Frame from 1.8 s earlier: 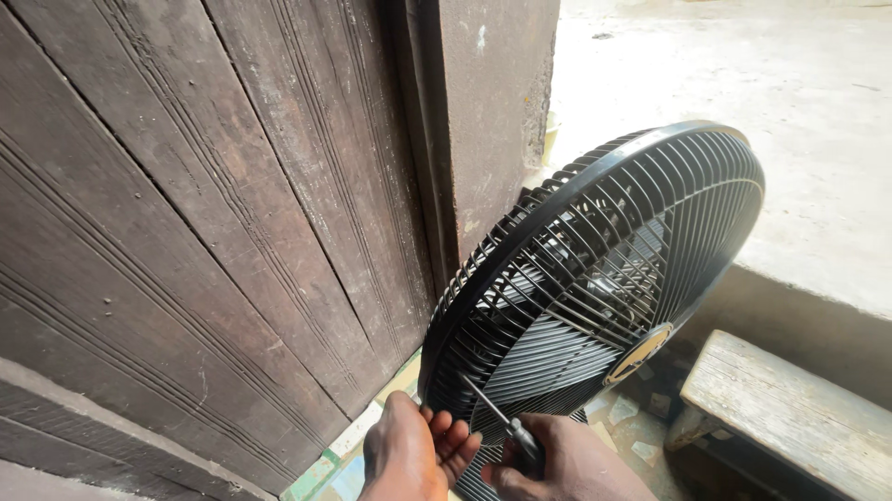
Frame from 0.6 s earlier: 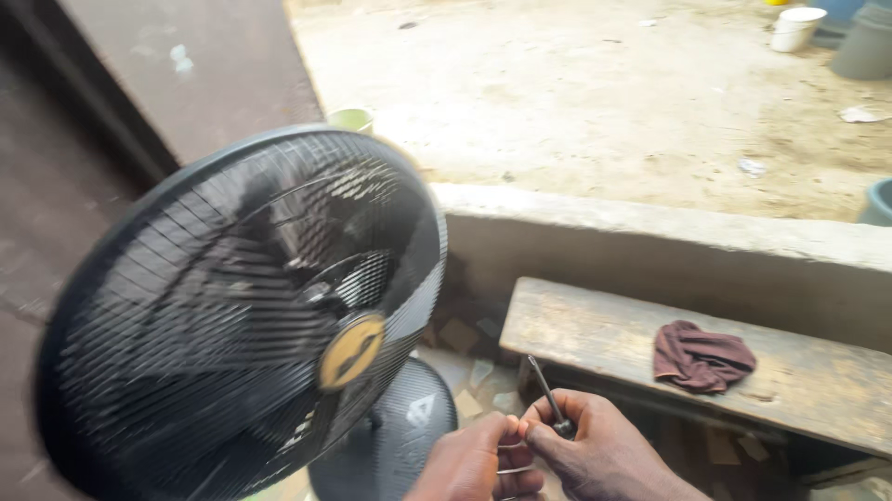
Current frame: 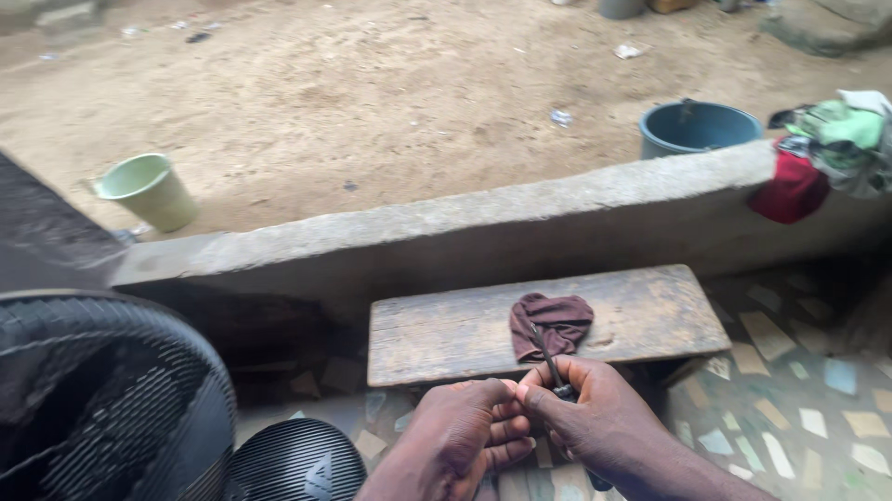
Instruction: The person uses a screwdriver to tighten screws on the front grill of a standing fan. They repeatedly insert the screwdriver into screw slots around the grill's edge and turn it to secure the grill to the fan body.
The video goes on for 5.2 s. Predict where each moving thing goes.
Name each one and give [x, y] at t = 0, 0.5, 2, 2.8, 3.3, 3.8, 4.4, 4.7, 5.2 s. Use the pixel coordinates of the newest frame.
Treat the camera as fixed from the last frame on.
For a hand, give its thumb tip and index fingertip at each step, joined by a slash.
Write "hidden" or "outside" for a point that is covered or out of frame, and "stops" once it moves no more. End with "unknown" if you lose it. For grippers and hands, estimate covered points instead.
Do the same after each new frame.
black-handled screwdriver: [563, 390] [579, 323] [686, 194] [668, 257] [669, 259] [640, 290] [646, 287] [648, 234] [580, 310]
left hand: [514, 390]/[521, 399] [543, 328]/[544, 331] [645, 217]/[655, 222] [605, 269]/[608, 278] [611, 267]/[614, 272] [597, 289]/[600, 293] [582, 282]/[582, 292] [572, 239]/[570, 242] [516, 297]/[512, 309]
right hand: [517, 385]/[529, 403] [547, 323]/[553, 337] [658, 203]/[661, 214] [640, 253]/[640, 261] [645, 253]/[642, 258] [626, 295]/[626, 297] [639, 298]/[638, 300] [626, 244]/[632, 252] [568, 335]/[574, 349]

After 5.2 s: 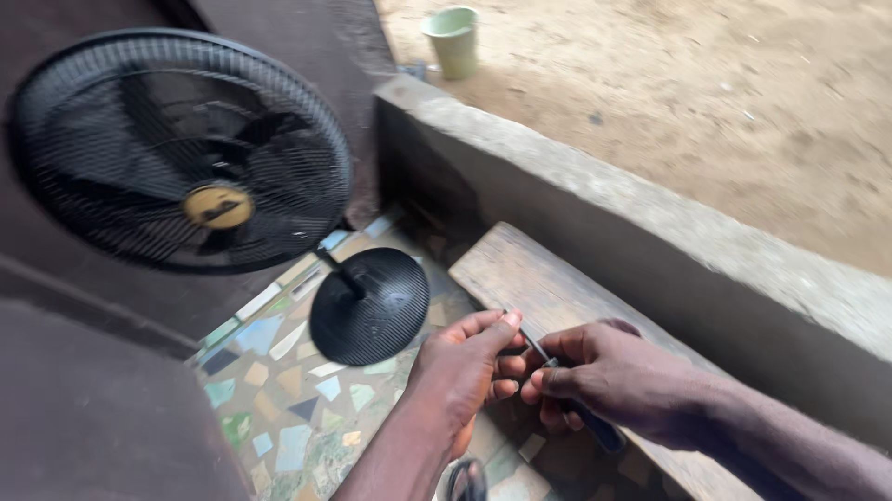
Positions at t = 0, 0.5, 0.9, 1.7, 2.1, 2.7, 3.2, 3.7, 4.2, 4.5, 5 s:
black-handled screwdriver: [557, 373] [236, 391] [153, 351] [167, 110] [154, 63] [142, 27] [126, 2] [123, 8] [116, 7] [130, 3] [145, 13]
black standing fan: [202, 174] [202, 174] [202, 174] [171, 171] [169, 159] [163, 134] [168, 107] [174, 107] [172, 96] [175, 95] [184, 82]
left hand: [515, 319]/[517, 326] [180, 359]/[191, 370] [97, 347]/[113, 357] [37, 130]/outside [34, 78]/outside [29, 32]/outside outside outside [31, 51]/outside [1, 110]/outside [22, 110]/[10, 152]
right hand: [526, 381]/[524, 395] [217, 408]/[244, 419] [115, 368]/[166, 374] [144, 143]/[168, 117] [133, 97]/[157, 77] [120, 59]/[146, 34] [109, 45]/outside [110, 48]/[124, 2] [108, 47]/[125, 24] [112, 26]/[140, 4] [135, 39]/[158, 42]

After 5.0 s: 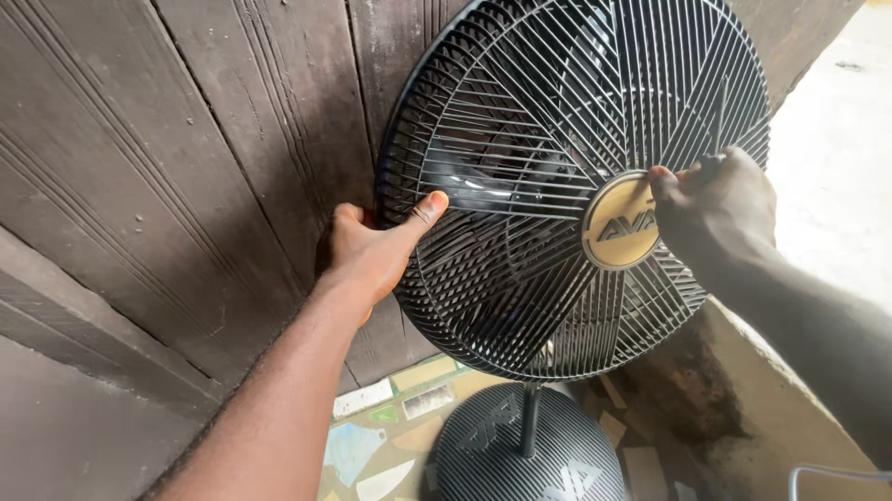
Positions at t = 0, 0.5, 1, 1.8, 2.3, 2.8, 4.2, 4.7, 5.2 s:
black-handled screwdriver: [715, 157] [749, 222] [694, 266] [486, 401] [494, 413] [505, 420] [496, 400] stops
black standing fan: [571, 195] [604, 200] [617, 202] [605, 197] [587, 197] [595, 199] [589, 193] [587, 183] [588, 180]
left hand: [439, 200]/[347, 211] [458, 239]/[401, 231] [425, 258]/[403, 226] [417, 314]/[418, 302] [439, 348]/[437, 344] [452, 343]/[446, 338] [456, 360]/[441, 347] [458, 353]/[448, 346] [454, 358]/[454, 346]
right hand: [654, 175]/[682, 192] [677, 230]/[709, 230] [638, 274]/[653, 286] [494, 434]/[489, 424] [518, 446]/[498, 435] [519, 446]/[504, 425] [498, 416]/[497, 414] [510, 416]/[505, 414] [506, 413]/[505, 423]

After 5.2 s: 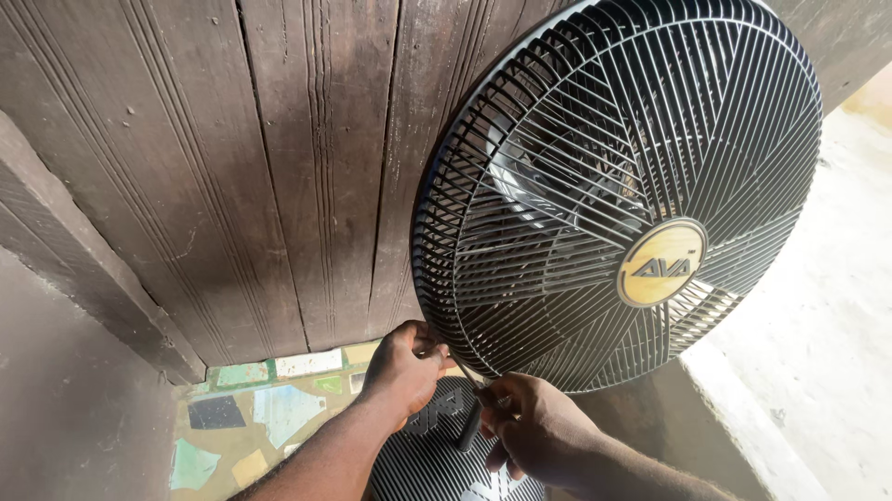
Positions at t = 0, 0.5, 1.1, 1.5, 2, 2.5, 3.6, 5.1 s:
black-handled screwdriver: [484, 394] [483, 393] [483, 390] [479, 388] [477, 387] [488, 386] [496, 390] [509, 402]
black standing fan: [613, 209] [616, 209] [617, 211] [615, 212] [616, 208] [634, 211] [642, 222] [653, 239]
left hand: [441, 348]/[442, 337] [444, 346]/[444, 338] [444, 347]/[441, 340] [446, 345]/[440, 340] [448, 343]/[441, 338] [455, 336]/[452, 332] [464, 337]/[463, 331] [480, 344]/[475, 340]
right hand: [489, 410]/[483, 420] [484, 403]/[478, 423] [482, 402]/[474, 419] [478, 400]/[485, 430] [476, 395]/[471, 400] [480, 388]/[489, 406] [498, 381]/[495, 394] [505, 390]/[497, 394]

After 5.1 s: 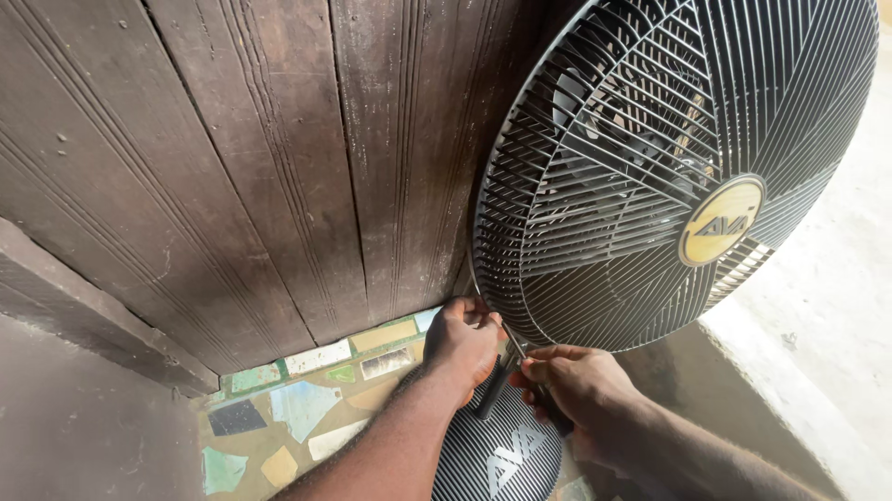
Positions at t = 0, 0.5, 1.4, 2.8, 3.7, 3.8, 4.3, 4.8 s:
black-handled screwdriver: [532, 373] [542, 367] [535, 352] [537, 365] [527, 352] [538, 372] [528, 353] [528, 357]
right hand: [527, 363]/[519, 367] [542, 347]/[530, 364] [530, 353]/[541, 361] [535, 351]/[526, 367] [532, 354]/[533, 363] [539, 350]/[527, 369] [529, 355]/[540, 359] [533, 337]/[521, 363]

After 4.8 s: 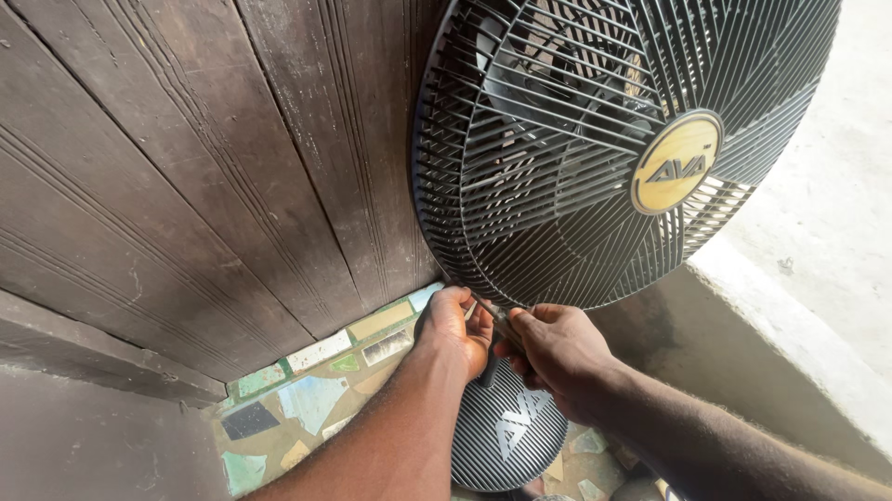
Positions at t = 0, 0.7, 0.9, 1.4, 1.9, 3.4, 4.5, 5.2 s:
black-handled screwdriver: [506, 328] [505, 321] [505, 321] [497, 322] [495, 319] [501, 326] [729, 104] [705, 93]
black standing fan: [620, 139] [600, 140] [596, 142] [613, 150] [610, 145] [595, 148] [619, 136] [572, 149]
left hand: [463, 289]/[470, 295] [458, 291]/[461, 294] [455, 289]/[458, 293] [452, 290]/[463, 294] [454, 290]/[463, 297] [456, 290]/[465, 296] [482, 301]/[497, 303] [441, 308]/[463, 313]
right hand: [508, 308]/[501, 335] [501, 330]/[513, 327] [506, 316]/[509, 333] [501, 315]/[500, 331] [497, 314]/[504, 326] [504, 331]/[506, 332] [669, 104]/[681, 155] [636, 102]/[651, 128]

